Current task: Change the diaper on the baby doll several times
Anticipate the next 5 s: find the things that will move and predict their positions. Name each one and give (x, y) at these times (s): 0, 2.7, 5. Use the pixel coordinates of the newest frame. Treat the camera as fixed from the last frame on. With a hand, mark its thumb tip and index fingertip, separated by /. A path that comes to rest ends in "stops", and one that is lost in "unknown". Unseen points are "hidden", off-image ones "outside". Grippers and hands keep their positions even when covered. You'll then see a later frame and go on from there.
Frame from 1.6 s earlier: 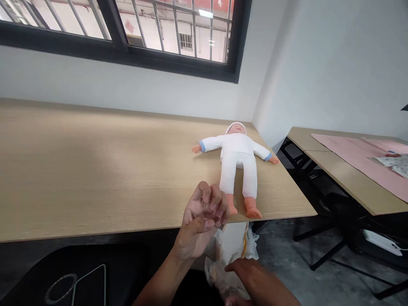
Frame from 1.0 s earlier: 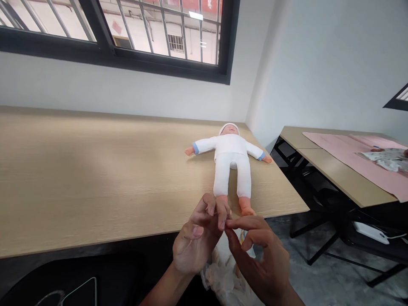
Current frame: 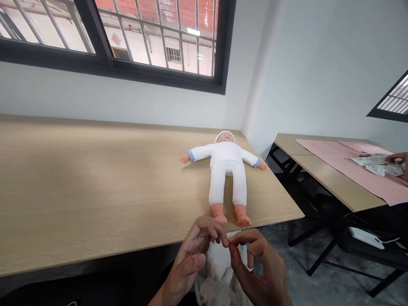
baby doll in white outfit: (227, 163) (229, 142) (218, 134)
white disposable diaper: (223, 274) (317, 154) (223, 183)
left hand: (203, 258)/(212, 242) (219, 125)/(245, 131) (209, 110)/(239, 115)
right hand: (236, 246)/(247, 268) (323, 169)/(322, 154) (208, 184)/(207, 182)

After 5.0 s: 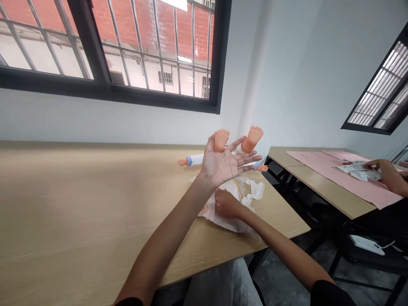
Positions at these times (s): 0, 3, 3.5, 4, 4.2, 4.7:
baby doll in white outfit: (228, 155) (233, 180) (233, 181) (231, 179) stops
left hand: (220, 134)/(246, 137) (227, 228)/(240, 227) (212, 230)/(236, 220) (189, 210)/(209, 198) (208, 205)/(214, 197) (191, 203)/(200, 196)

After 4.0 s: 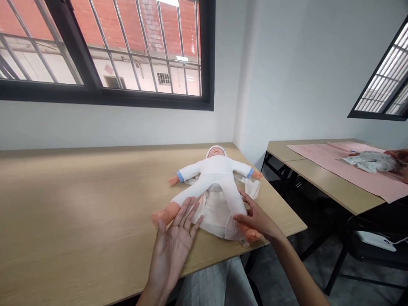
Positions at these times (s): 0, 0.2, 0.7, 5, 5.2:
white disposable diaper: (217, 204) (217, 204) (217, 204) (219, 176) (219, 176)
left hand: (166, 214)/(191, 200) (187, 208)/(197, 198) (175, 205)/(187, 197) (206, 173)/(202, 174) (199, 166)/(198, 164)
right hand: (236, 217)/(238, 190) (236, 216)/(238, 189) (239, 211)/(237, 186) (234, 165)/(236, 170) (236, 167)/(239, 170)

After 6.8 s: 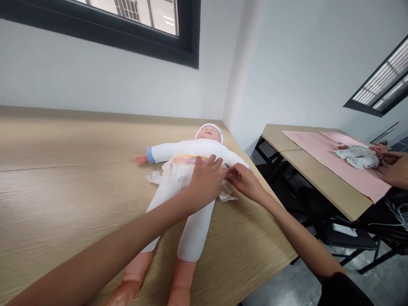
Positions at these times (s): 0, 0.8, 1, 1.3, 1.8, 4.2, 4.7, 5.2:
baby doll in white outfit: (191, 176) (191, 176) (191, 176) (191, 176) (191, 176) (191, 176) (198, 178) (208, 176)
white disposable diaper: (190, 175) (189, 174) (189, 175) (189, 175) (188, 175) (195, 182) (198, 180) (209, 179)
left hand: (223, 183)/(224, 178) (226, 183)/(221, 177) (228, 184)/(221, 177) (229, 176)/(221, 178) (227, 180)/(220, 178) (198, 170)/(203, 163) unknown
right hand: (228, 178)/(230, 176) (236, 186)/(231, 188) (236, 189)/(233, 192) (236, 193)/(236, 195) (235, 189)/(235, 191) (228, 170)/(227, 168) (222, 173)/(217, 167) (231, 163)/(226, 158)

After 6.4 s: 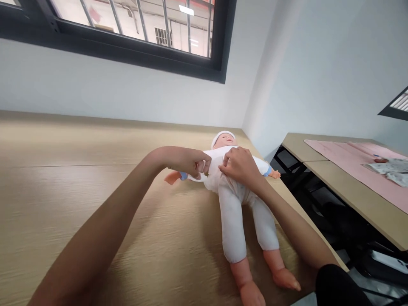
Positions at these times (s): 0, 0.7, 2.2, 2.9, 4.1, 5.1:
left hand: (197, 177)/(202, 175) (204, 169)/(211, 163) (221, 167)/(212, 168) (236, 172)/(231, 176) (234, 166)/(234, 167) (235, 169)/(229, 165)
right hand: (222, 165)/(225, 167) (227, 172)/(226, 167) unknown

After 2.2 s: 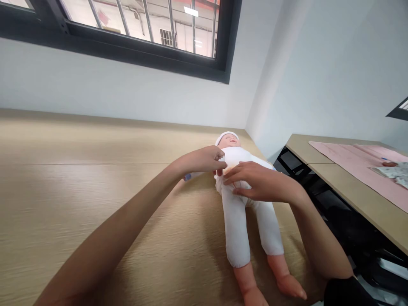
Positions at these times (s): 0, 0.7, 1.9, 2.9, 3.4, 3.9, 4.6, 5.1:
left hand: (226, 169)/(217, 170) (240, 174)/(235, 178) (238, 168)/(238, 169) (239, 171)/(233, 166) (240, 172)/(233, 165) (238, 174)/(232, 175) (239, 171)/(234, 173) (244, 171)/(236, 173)

